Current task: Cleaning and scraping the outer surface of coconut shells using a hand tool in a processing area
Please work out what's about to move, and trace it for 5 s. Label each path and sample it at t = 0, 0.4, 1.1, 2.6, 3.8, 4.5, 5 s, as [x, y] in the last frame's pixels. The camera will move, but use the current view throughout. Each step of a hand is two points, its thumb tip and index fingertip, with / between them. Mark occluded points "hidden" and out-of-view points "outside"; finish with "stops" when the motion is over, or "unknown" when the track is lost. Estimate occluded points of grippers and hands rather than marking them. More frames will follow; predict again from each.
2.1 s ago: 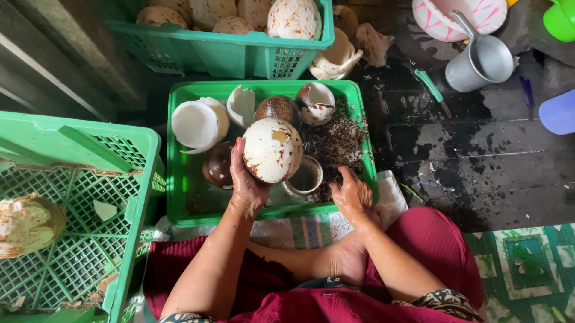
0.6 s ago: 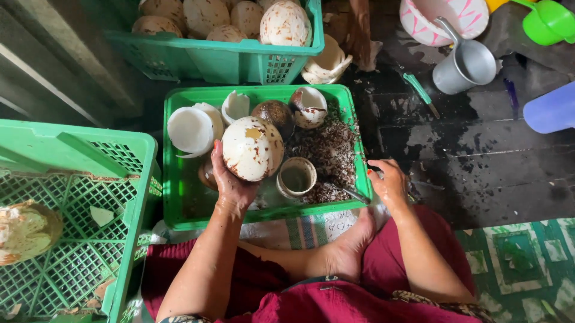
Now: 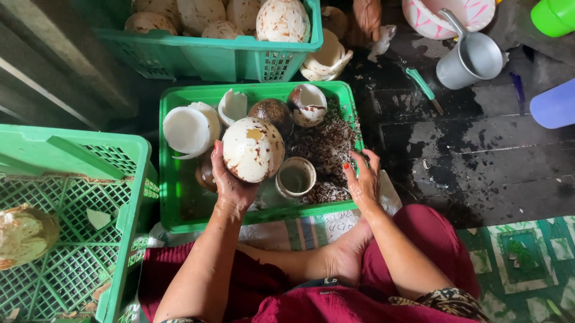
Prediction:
partly peeled white and brown coconut: [252, 150] [253, 149] [252, 149] [252, 148] [213, 161] [211, 157] [210, 147]
blue plastic basin: hidden hidden hidden [373, 17] outside outside [409, 5]
left hand: [212, 136]/[240, 131] [212, 138]/[240, 132] [212, 136]/[240, 132] [211, 135]/[239, 131] [175, 156]/[201, 140] [171, 156]/[199, 141] [170, 146]/[199, 129]
right hand: [345, 164]/[349, 151] [343, 164]/[348, 153] [342, 168]/[348, 154] [341, 169]/[346, 155] [396, 15]/[392, 21] [396, 5]/[391, 11] [456, 48]/[465, 42]

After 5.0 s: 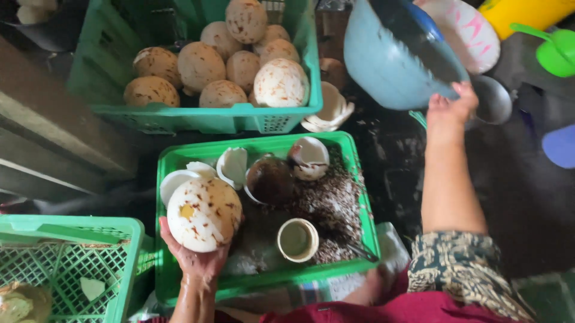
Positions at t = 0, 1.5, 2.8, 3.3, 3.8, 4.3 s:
partly peeled white and brown coconut: [204, 214] [481, 154] [483, 158] [484, 156] [356, 174] [261, 211]
blue plastic basin: [402, 54] [470, 188] [470, 188] [470, 188] [466, 169] [449, 82]
left hand: [161, 218]/[193, 195] [466, 181]/[515, 134] [468, 160]/[455, 120] [483, 190]/[473, 131] [353, 185]/[324, 157] [241, 228]/[252, 198]
right hand: [457, 90]/[466, 84] [455, 193]/[496, 154] [465, 190]/[535, 155] [491, 189]/[499, 175] [501, 206]/[522, 199] [483, 89]/[497, 78]

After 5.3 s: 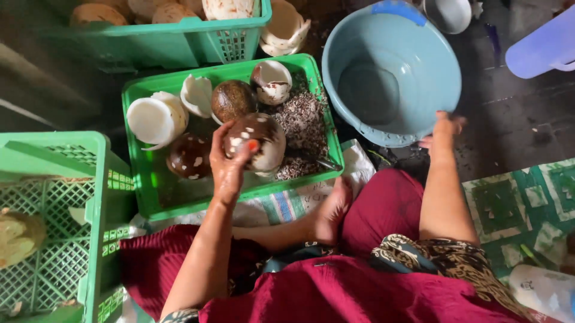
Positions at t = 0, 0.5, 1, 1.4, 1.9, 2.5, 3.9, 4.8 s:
partly peeled white and brown coconut: [255, 144] [267, 146] [262, 145] [263, 150] [265, 151] [256, 148] stops
blue plastic basin: [392, 74] [391, 87] stops
dark metal scraping knife: [322, 162] [322, 162] [329, 135] [336, 108] [392, 48] [270, 115] [261, 112] [258, 107]
left hand: [260, 141]/[235, 117] [285, 170]/[248, 122] [286, 169]/[242, 124] [282, 172]/[238, 127] [281, 175]/[236, 130] [278, 171]/[235, 130] [277, 172]/[248, 132] [274, 161]/[254, 128]
right hand: [434, 108]/[451, 108] [349, 118]/[356, 103] [313, 148]/[308, 141] [338, 100]/[339, 100] [397, 41]/[390, 45] [273, 116]/[262, 115] [275, 125]/[265, 123] [258, 120]/[262, 117]

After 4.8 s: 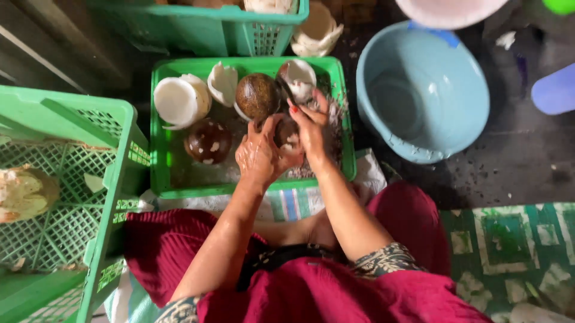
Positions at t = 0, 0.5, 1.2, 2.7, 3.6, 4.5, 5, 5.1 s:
dark metal scraping knife: [287, 93] [291, 103] [291, 105] [293, 93] [284, 125] [291, 111] [290, 97] [290, 98]
left hand: [294, 150]/[280, 115] [294, 146]/[284, 112] [296, 144]/[282, 112] [309, 163]/[284, 117] [297, 153]/[282, 121] [291, 152]/[280, 121] [297, 161]/[285, 115] [296, 156]/[283, 115]
right hand: [285, 107]/[288, 106] [292, 122]/[294, 111] [292, 120]/[293, 111] [292, 106]/[285, 104] [286, 129]/[283, 116] [289, 122]/[289, 126] [292, 103]/[284, 103] [291, 116]/[284, 116]

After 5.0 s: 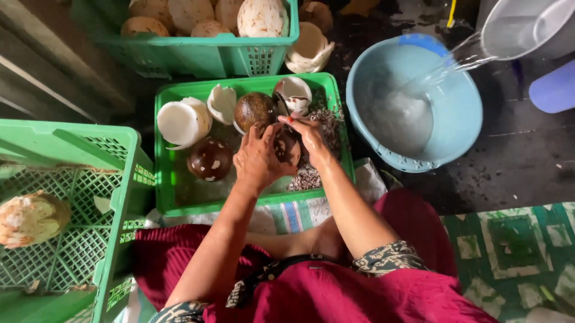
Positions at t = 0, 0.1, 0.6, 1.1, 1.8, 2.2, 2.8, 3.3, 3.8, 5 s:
dark metal scraping knife: [284, 108] [284, 110] [286, 107] [287, 104] [280, 114] [284, 103] [263, 125] [276, 117] [287, 110] [308, 120]
left hand: [294, 170]/[279, 126] [293, 165]/[278, 125] [288, 151]/[273, 123] [297, 173]/[276, 122] [287, 161]/[268, 124] [290, 173]/[269, 121] [281, 156]/[267, 117] [289, 173]/[272, 126] [288, 165]/[275, 113] [282, 173]/[294, 131]
right hand: [286, 114]/[279, 114] [286, 127]/[279, 126] [273, 132]/[269, 119] [290, 118]/[285, 113] [277, 126]/[277, 125] [288, 113]/[284, 109] [274, 127]/[272, 121] [270, 117]/[272, 121] [284, 124]/[283, 121] [302, 126]/[303, 127]

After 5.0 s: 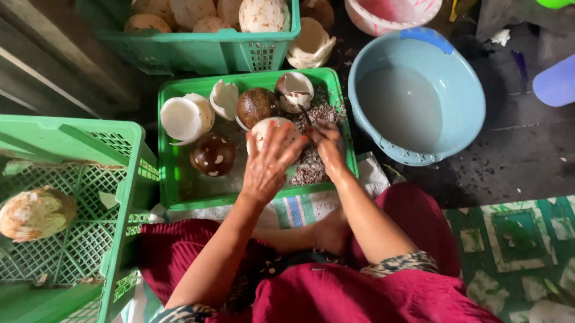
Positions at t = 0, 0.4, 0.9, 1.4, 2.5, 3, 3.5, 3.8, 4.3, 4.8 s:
partly peeled white and brown coconut: [273, 141] [281, 139] [278, 135] [276, 136] [274, 141] [270, 141] [268, 137] [270, 141] [226, 130] [263, 140]
dark metal scraping knife: [306, 118] [331, 172] stops
left hand: [283, 172]/[294, 130] [300, 166]/[267, 115] [295, 160]/[263, 113] [296, 160]/[262, 114] [290, 168]/[261, 121] [290, 161]/[251, 121] [287, 167]/[253, 119] [288, 168]/[253, 118] [210, 133]/[215, 129] [284, 160]/[243, 121]
right hand: [301, 126]/[302, 126] [348, 164]/[347, 159] [427, 174]/[429, 161] [462, 127]/[457, 131] [344, 161]/[341, 159] [277, 148]/[273, 120] [271, 145]/[268, 118] [289, 136]/[279, 119] [265, 165]/[260, 130] [319, 91]/[318, 76]

